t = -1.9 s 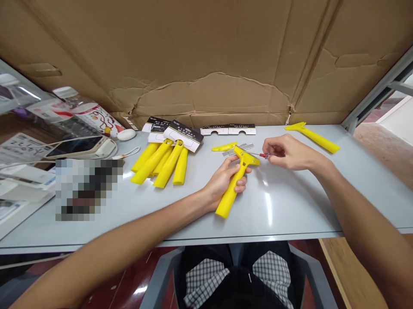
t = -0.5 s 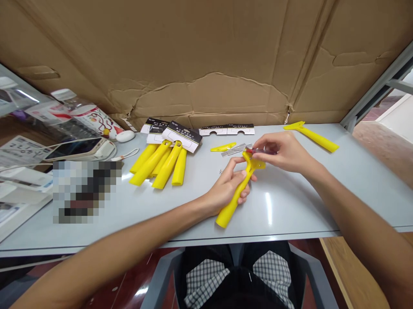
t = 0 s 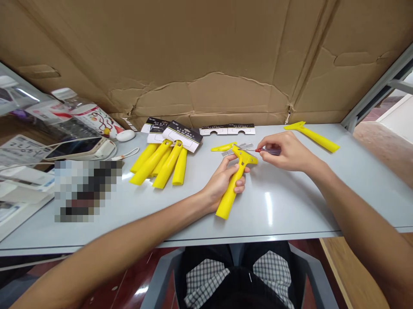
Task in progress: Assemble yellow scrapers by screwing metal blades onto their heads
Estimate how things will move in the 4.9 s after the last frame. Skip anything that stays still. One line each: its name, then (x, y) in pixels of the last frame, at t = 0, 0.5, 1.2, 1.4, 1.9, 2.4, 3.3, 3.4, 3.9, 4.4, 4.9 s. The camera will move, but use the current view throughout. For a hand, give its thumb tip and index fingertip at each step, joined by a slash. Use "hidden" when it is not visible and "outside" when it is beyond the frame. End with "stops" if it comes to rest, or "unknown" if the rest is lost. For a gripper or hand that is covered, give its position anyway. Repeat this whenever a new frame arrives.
small red-tipped screwdriver: (264, 151) (265, 153) (269, 153) (270, 151) (267, 153) (267, 153) (260, 145) (261, 145) (258, 146) (258, 140) (260, 142)
right hand: (263, 154)/(258, 155) (265, 156)/(261, 157) (263, 153)/(266, 160) (264, 153)/(265, 155) (265, 155)/(261, 159) (265, 155)/(261, 159) (261, 148)/(262, 146) (260, 144)/(263, 144) (254, 146)/(264, 136) (273, 134)/(266, 122) (274, 135)/(268, 132)

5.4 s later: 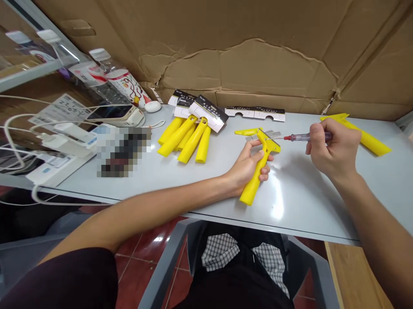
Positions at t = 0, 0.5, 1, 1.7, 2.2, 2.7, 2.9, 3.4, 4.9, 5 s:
small red-tipped screwdriver: (299, 137) (301, 138) (299, 143) (303, 144) (299, 144) (298, 144) (296, 144) (296, 147) (305, 143) (305, 142)
right hand: (312, 124)/(312, 141) (300, 135)/(305, 136) (297, 138)/(300, 146) (296, 146)/(290, 146) (293, 147)/(295, 144) (295, 143)/(290, 145) (294, 143)/(289, 145) (294, 148)/(285, 149) (301, 144)/(301, 147) (301, 143)/(299, 145)

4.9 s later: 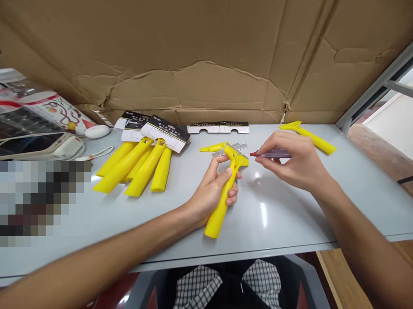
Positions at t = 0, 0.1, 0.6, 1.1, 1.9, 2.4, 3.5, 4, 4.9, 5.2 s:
right hand: (259, 156)/(260, 159) (258, 156)/(257, 158) (261, 157)/(256, 158) (259, 154)/(262, 153) (257, 151)/(263, 159) (268, 153)/(259, 159) (261, 152)/(260, 155) stops

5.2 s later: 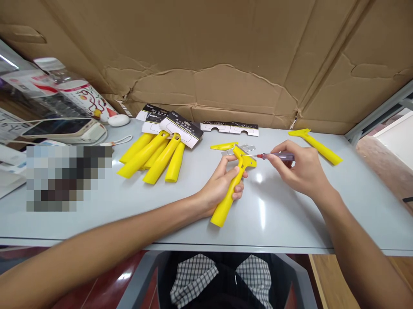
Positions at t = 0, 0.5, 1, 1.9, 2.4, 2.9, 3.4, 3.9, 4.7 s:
right hand: (269, 156)/(275, 160) (269, 157)/(275, 161) (269, 156)/(279, 161) (269, 158)/(269, 155) (272, 160)/(267, 159) (271, 158)/(266, 160) (271, 158)/(273, 161) (270, 160)/(267, 159) (268, 161)/(260, 161)

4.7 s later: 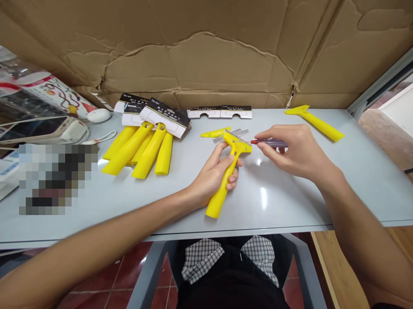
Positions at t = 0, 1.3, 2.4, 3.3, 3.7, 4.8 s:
yellow scraper: (226, 175) (225, 173) (225, 175) (220, 169) (219, 164) (245, 155)
left hand: (237, 154)/(237, 143) (237, 155)/(236, 146) (238, 156)/(236, 148) (230, 144)/(230, 148) (228, 136)/(230, 147) unknown
right hand: (260, 143)/(252, 144) (275, 146)/(269, 145) (249, 155)/(248, 146) (259, 149)/(250, 141) (247, 147)/(247, 150) (245, 155)/(238, 150)

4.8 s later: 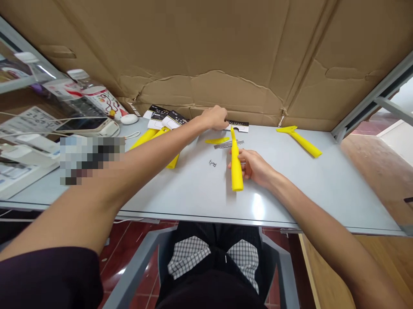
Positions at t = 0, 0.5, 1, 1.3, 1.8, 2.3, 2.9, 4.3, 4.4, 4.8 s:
yellow scraper: (236, 160) (234, 159) (234, 158) (234, 158) (242, 153) (249, 145) (255, 141) (266, 136) (264, 137) (262, 136)
black and white packaging card: (239, 126) (240, 124) (241, 121) (240, 114) (225, 137) (231, 150) (231, 153) (230, 158) (229, 159) (231, 156)
right hand: (235, 159)/(231, 155) (230, 156)/(234, 153) (229, 155)/(235, 151) (230, 154)/(235, 151) (238, 148)/(244, 146) (246, 141)/(253, 142) (250, 136)/(259, 139) (262, 131)/(271, 138) (262, 131)/(271, 137) (257, 131)/(268, 138)

